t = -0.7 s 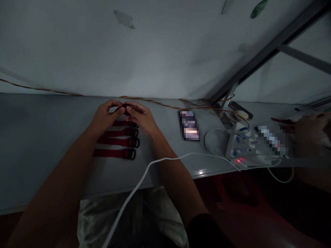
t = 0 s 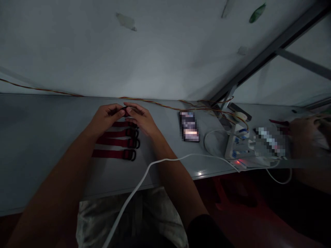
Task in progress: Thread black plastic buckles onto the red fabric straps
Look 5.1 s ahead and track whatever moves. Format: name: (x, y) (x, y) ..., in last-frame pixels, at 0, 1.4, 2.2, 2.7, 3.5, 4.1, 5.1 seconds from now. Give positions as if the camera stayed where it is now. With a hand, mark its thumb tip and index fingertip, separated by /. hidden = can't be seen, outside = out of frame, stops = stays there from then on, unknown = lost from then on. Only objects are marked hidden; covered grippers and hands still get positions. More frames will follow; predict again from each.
red strap with black buckle: (123, 110) (128, 117) (120, 117) stops
red strap with black buckle: (115, 154) (115, 154) (113, 162) (121, 161) (124, 170) (124, 169) (135, 172)
right hand: (125, 108)/(124, 104) (135, 111)/(137, 112) (124, 166)/(123, 159) (126, 160)/(127, 152) (125, 174)/(124, 157) (130, 163)/(132, 151) (131, 162)/(135, 159)

